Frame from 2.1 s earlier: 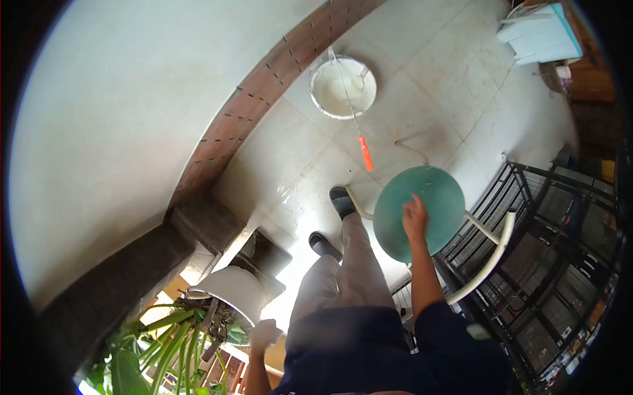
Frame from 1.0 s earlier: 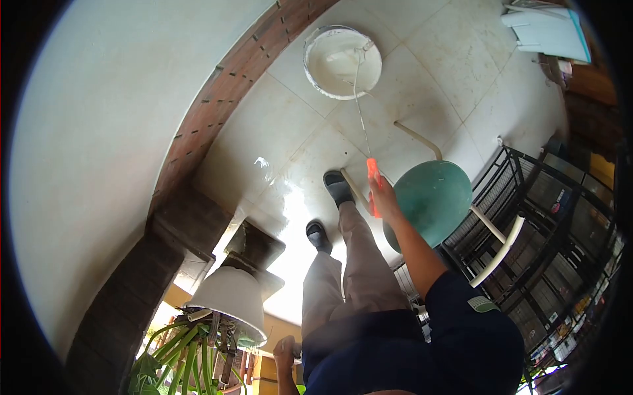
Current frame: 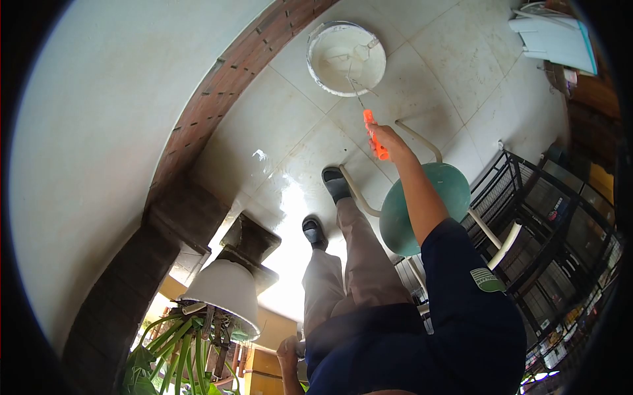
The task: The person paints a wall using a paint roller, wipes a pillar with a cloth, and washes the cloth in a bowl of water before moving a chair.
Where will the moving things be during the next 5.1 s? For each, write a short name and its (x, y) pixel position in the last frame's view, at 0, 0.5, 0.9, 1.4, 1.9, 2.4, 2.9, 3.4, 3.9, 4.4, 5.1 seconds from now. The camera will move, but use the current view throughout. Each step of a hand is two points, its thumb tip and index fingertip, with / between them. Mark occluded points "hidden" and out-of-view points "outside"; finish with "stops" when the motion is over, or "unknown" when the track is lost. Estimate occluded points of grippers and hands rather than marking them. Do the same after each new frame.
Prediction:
long paint roller with orange handle: (363, 109) (370, 109) (370, 141) (380, 141) (382, 186) (381, 153) (371, 172) (379, 153) (384, 300) (184, 330) (102, 332)
small crumpled grey cloth: (301, 349) (303, 349) (306, 350) (310, 354) outside outside outside hidden hidden hidden (140, 383)
left hand: (292, 339)/(295, 340) (296, 340)/(298, 340) (298, 340)/(300, 340) (300, 347)/(305, 350) (302, 351)/(297, 346) outside outside outside (142, 390)/(128, 385) (141, 390)/(129, 388) (140, 382)/(129, 382)
right hand: (368, 124)/(369, 135) (378, 140)/(381, 151) (379, 191)/(387, 188) (383, 193)/(392, 191) (392, 195)/(385, 182) (383, 173)/(388, 174) (374, 187)/(378, 187) (379, 171)/(382, 167) (364, 296)/(369, 284) (256, 338)/(252, 326) (173, 356)/(169, 345)

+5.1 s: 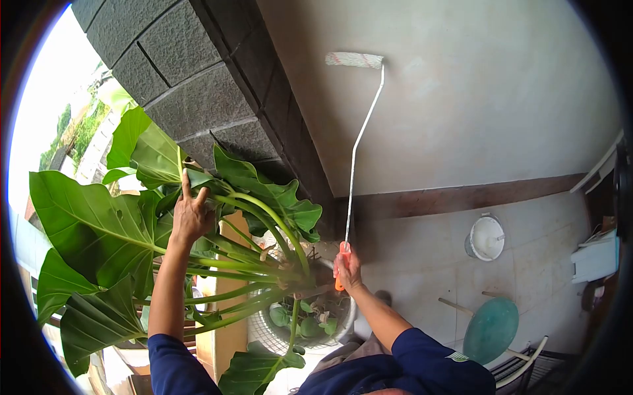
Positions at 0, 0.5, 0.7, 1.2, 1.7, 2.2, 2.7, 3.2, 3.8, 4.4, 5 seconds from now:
long paint roller with orange handle: (353, 163) (335, 164) (332, 163) (327, 146) (324, 118) (330, 146) (326, 117) (320, 93) (346, 186) (339, 179) (333, 175)
right hand: (339, 254)/(336, 249) (330, 256)/(330, 254) (330, 255)/(332, 251) (327, 240)/(328, 237) (325, 221)/(328, 219) (329, 240)/(331, 236) (328, 218)/(331, 216) (325, 201)/(330, 196) (346, 259)/(351, 253) (337, 257)/(342, 250) (331, 254)/(335, 248)

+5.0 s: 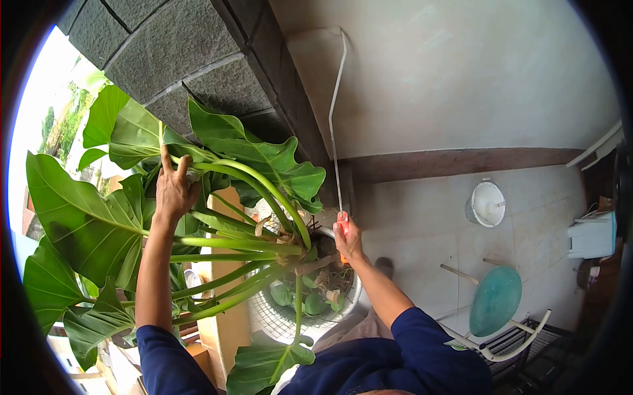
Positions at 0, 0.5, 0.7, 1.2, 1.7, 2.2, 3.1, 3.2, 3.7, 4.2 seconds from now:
long paint roller with orange handle: (332, 133) (332, 142) (329, 120) (339, 155) (348, 172) (342, 162) (340, 175) (342, 181) (345, 169) (350, 201)
right hand: (335, 223)/(339, 216) (331, 229)/(337, 224) (330, 213)/(334, 207) (341, 235)/(345, 229) (350, 246)/(353, 242) (345, 241)/(349, 237) (341, 249)/(344, 246) (343, 253)/(345, 251) (345, 245)/(348, 243) (349, 259)/(351, 257)

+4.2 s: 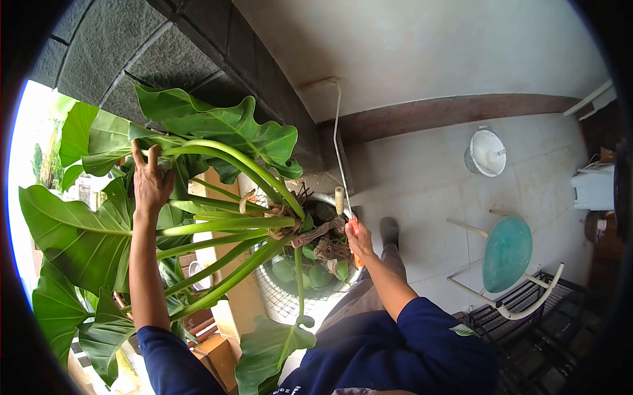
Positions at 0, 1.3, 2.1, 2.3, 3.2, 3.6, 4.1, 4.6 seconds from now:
long paint roller with orange handle: (339, 161) (337, 160) (310, 98) (300, 80) (324, 128) (343, 157) outside hidden
right hand: (347, 224)/(349, 221) (345, 225)/(347, 225) (329, 195)/(333, 189) (323, 185)/(328, 178) (340, 208)/(344, 206) (348, 229)/(350, 228) (309, 114)/(309, 111) unknown

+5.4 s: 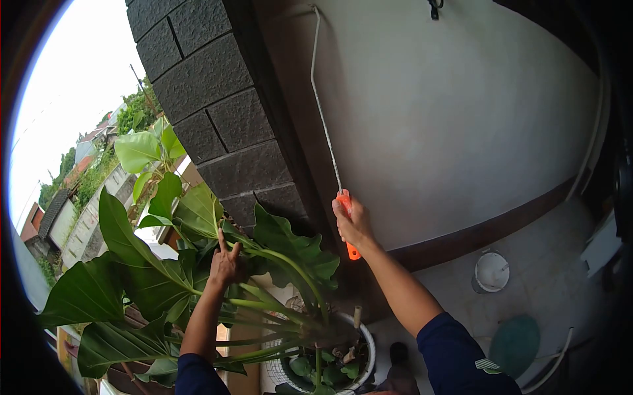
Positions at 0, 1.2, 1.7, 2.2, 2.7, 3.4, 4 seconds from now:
long paint roller with orange handle: (322, 118) (364, 243) (334, 172) (337, 202) (344, 227) (362, 266) (349, 197)
right hand: (333, 201)/(337, 200) (370, 308)/(375, 305) (344, 242)/(346, 243) (349, 273)/(352, 270) (354, 290)/(359, 289) (369, 319)/(372, 317) (356, 261)/(358, 259)

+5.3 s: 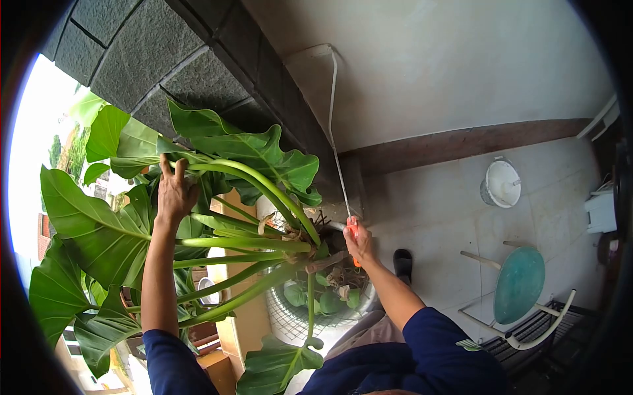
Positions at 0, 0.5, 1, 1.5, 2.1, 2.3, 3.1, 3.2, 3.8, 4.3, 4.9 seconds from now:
long paint roller with orange handle: (334, 145) (336, 143) (338, 143) (315, 89) (315, 103) (320, 113) (326, 119) (332, 130) (370, 188) (380, 209) (369, 207)
right hand: (344, 227)/(348, 222) (347, 226)/(352, 221) (348, 226)/(352, 221) (336, 183)/(342, 178) (332, 195)/(337, 191) (336, 203)/(341, 200) (343, 209)/(348, 204) (347, 216)/(351, 211) (379, 251)/(382, 248) (384, 258)/(384, 264) (370, 241)/(373, 252)

